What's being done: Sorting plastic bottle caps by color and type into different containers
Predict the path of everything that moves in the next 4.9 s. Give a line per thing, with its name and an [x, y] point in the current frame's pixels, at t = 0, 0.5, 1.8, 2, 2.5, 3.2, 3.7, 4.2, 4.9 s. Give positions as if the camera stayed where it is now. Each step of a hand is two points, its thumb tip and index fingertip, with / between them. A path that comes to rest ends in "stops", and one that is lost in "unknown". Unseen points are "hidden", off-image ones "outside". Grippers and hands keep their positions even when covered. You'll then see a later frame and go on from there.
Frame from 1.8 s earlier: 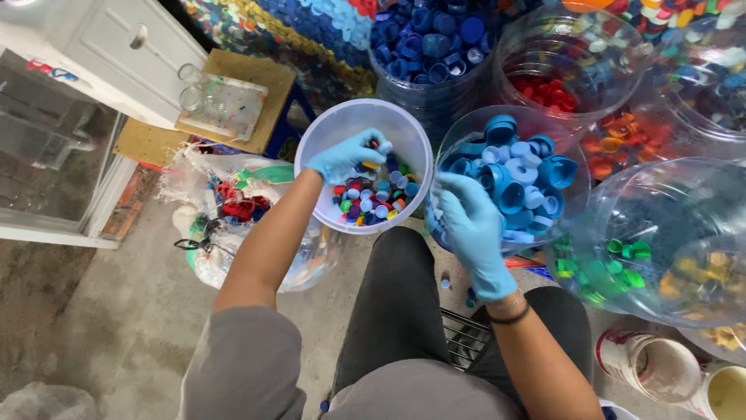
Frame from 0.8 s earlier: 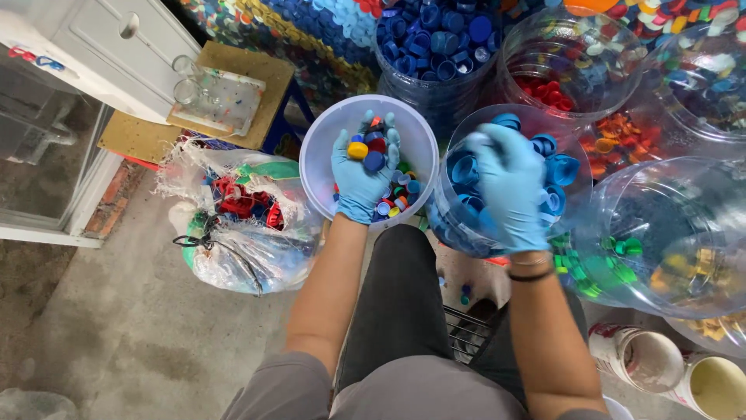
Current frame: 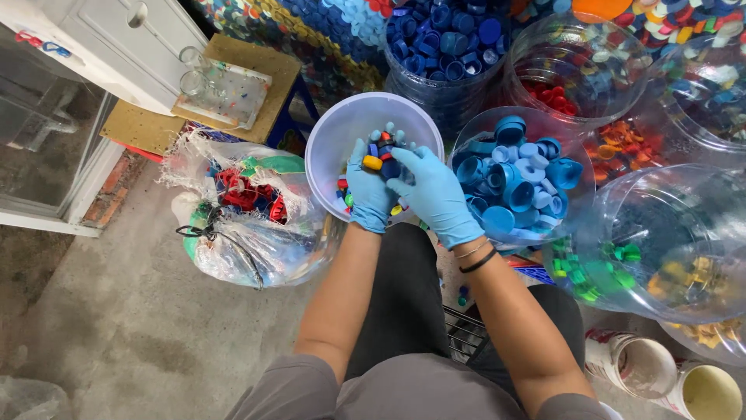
handful of mixed bottle caps: [381, 155] [377, 152] [433, 159] [442, 160] [441, 169] [495, 208] [447, 199] [437, 198] [441, 197]
yellow bottle cap: [372, 162] [367, 162] [421, 172] [428, 172] [428, 183] [476, 222] [433, 215] stops
orange bottle cap: [386, 136] [377, 135] [438, 143] [447, 143] [448, 154] [508, 191] [457, 185] [449, 185] [450, 185]
white bottle cap: hidden hidden [480, 182] [665, 168] hidden hidden hidden hidden hidden
red bottle cap: hidden [380, 152] [441, 166] [448, 167] [446, 178] [500, 218] [460, 214] hidden hidden
left hand: [359, 137]/[375, 130] [347, 133]/[369, 129] [414, 145]/[432, 131] [422, 144]/[444, 129] [424, 154]/[443, 139] [481, 175]/[500, 176] [434, 165]/[448, 174] [423, 182]/[445, 167] [423, 170]/[448, 167]
right hand: [390, 180]/[393, 148] [390, 170]/[390, 141] [467, 188]/[481, 174] [648, 170]/[673, 156] outside [503, 229]/[515, 210] [453, 218]/[466, 200] [582, 77]/[608, 56] [448, 212]/[460, 193]

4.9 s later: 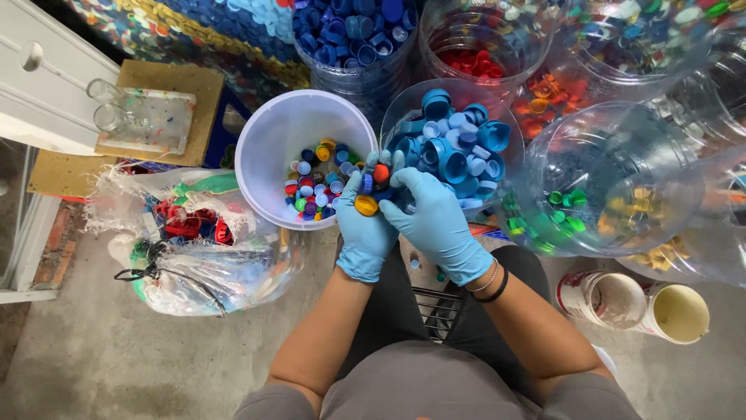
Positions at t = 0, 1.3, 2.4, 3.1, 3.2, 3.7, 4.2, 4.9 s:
handful of mixed bottle caps: [374, 187] [344, 178] [346, 182] [332, 178] [334, 176] hidden hidden hidden
yellow bottle cap: [366, 205] [338, 197] [336, 199] [324, 193] [326, 191] [325, 191] [335, 193] [310, 195]
orange bottle cap: [381, 173] [351, 163] [349, 167] [333, 161] [335, 160] [336, 159] [349, 169] [312, 182]
black bottle cap: hidden [355, 182] [351, 185] [338, 178] [340, 178] [351, 178] [402, 191] hidden
dark blue bottle cap: [367, 184] [341, 177] outside hidden hidden hidden hidden hidden
left hand: [351, 162]/[374, 155] [324, 162]/[343, 146] [323, 168]/[340, 149] [310, 164]/[326, 145] [311, 163]/[328, 142] [324, 158]/[325, 142] [319, 164]/[338, 151] [278, 163]/[307, 137]
right hand: [383, 200]/[390, 179] [342, 103]/[336, 88] outside [397, 29]/[384, 20] [375, 63]/[365, 61] [353, 190]/[350, 179] [396, 206]/[389, 176] [322, 191]/[306, 176]

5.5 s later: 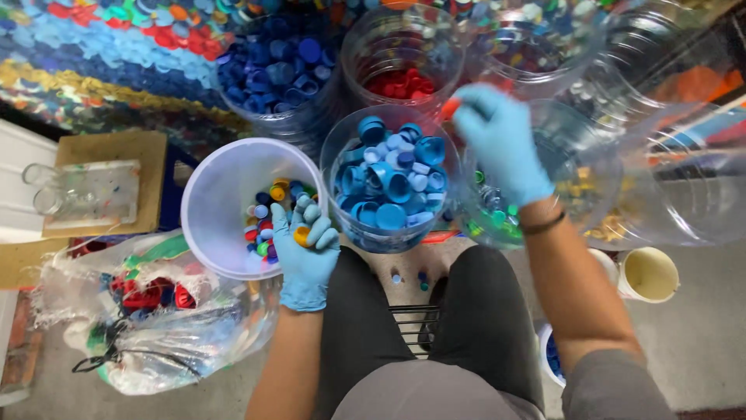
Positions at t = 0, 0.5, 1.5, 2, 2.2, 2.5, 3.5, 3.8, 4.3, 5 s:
yellow bottle cap: [303, 237] [326, 231] [383, 223] [685, 172] hidden hidden hidden hidden hidden hidden
handful of light blue caps: hidden hidden hidden hidden hidden hidden [272, 222] [239, 206] [246, 203] [249, 213]
left hand: [276, 205]/[301, 200] [308, 198]/[327, 197] [293, 221]/[333, 203] [252, 210]/[263, 202] [258, 208]/[263, 199] [270, 241]/[260, 208] [281, 218]/[284, 206] [251, 197]/[248, 188] [228, 187]/[247, 185] [219, 206]/[229, 204]
right hand: [453, 114]/[448, 99] [498, 63]/[494, 44] [384, 232]/[373, 214] [691, 173]/[713, 145] unknown

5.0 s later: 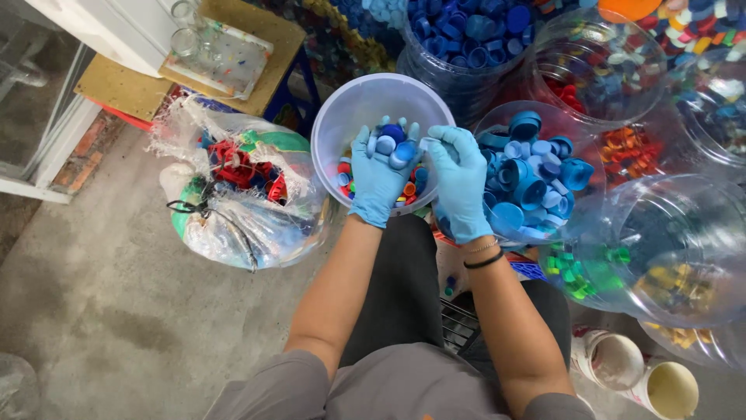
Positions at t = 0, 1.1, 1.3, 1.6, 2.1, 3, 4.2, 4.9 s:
handful of light blue caps: [390, 146] [459, 196] [461, 198] [453, 196] [445, 189] [460, 185] hidden hidden
large dark blue cap: [393, 133] [470, 179] [470, 184] [461, 180] [453, 173] [438, 149] hidden hidden
left hand: [367, 126]/[380, 129] [445, 160]/[446, 188] [446, 166]/[450, 187] [432, 171]/[450, 174] [424, 165]/[441, 166] [462, 154]/[478, 150] [497, 123]/[522, 112] [533, 119]/[521, 111]
right hand: [431, 141]/[434, 130] [475, 214]/[475, 202] [481, 219]/[480, 211] [524, 177]/[524, 170] [559, 158]/[555, 147] [465, 202]/[468, 183] [543, 174]/[541, 157] [533, 156]/[552, 128]

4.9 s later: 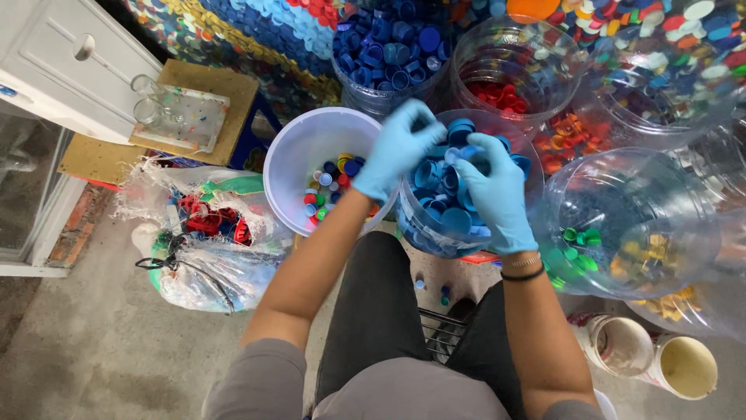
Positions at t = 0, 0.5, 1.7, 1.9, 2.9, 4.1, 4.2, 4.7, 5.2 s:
left hand: [448, 129]/[437, 124] [405, 30]/[396, 15] [360, 201]/[358, 191] [360, 199]/[354, 191] [450, 204]/[453, 159] [367, 179]/[363, 177] [368, 177]/[362, 177] [393, 188]/[403, 182] [453, 196]/[470, 154]
right hand: [454, 163]/[465, 135] [489, 206]/[492, 187] [444, 230]/[444, 211] [446, 229]/[446, 209] [470, 174]/[460, 174] [468, 216]/[466, 194] [466, 218]/[463, 197] [433, 191]/[413, 185] [514, 162]/[485, 163]

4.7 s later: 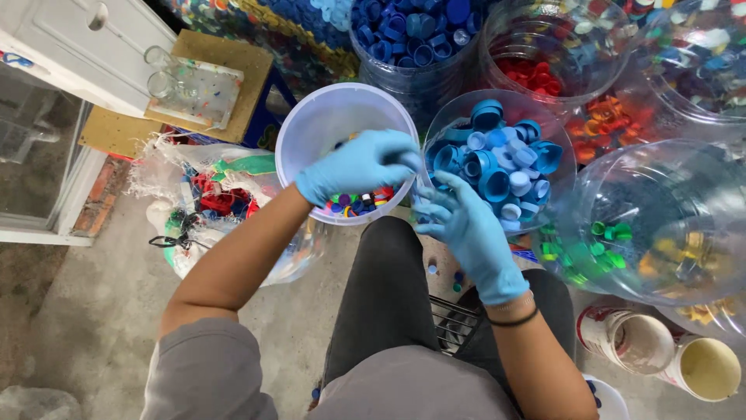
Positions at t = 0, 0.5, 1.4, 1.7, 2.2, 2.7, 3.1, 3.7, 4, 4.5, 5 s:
handful of red, green and yellow caps: hidden hidden hidden hidden [357, 148] [336, 143] [338, 149] [339, 147] [343, 144] [368, 151] [353, 151]
left hand: [411, 175]/[422, 169] [476, 188]/[499, 142] [387, 211]/[367, 172] [388, 196]/[385, 172] [366, 134]/[368, 128] [334, 111]/[345, 122] [356, 108]/[358, 115] [332, 116]/[346, 123] [333, 122]/[346, 123] [341, 130]/[362, 125] [335, 135]/[340, 131]
right hand: [454, 180]/[433, 172] [547, 150]/[514, 150] [532, 183]/[523, 164] [528, 184]/[517, 165] [488, 184]/[478, 166] [358, 145]/[360, 117] [344, 139]/[343, 118] [410, 138]/[401, 115] [500, 155]/[508, 126] [367, 169]/[365, 130] [365, 155]/[356, 136]

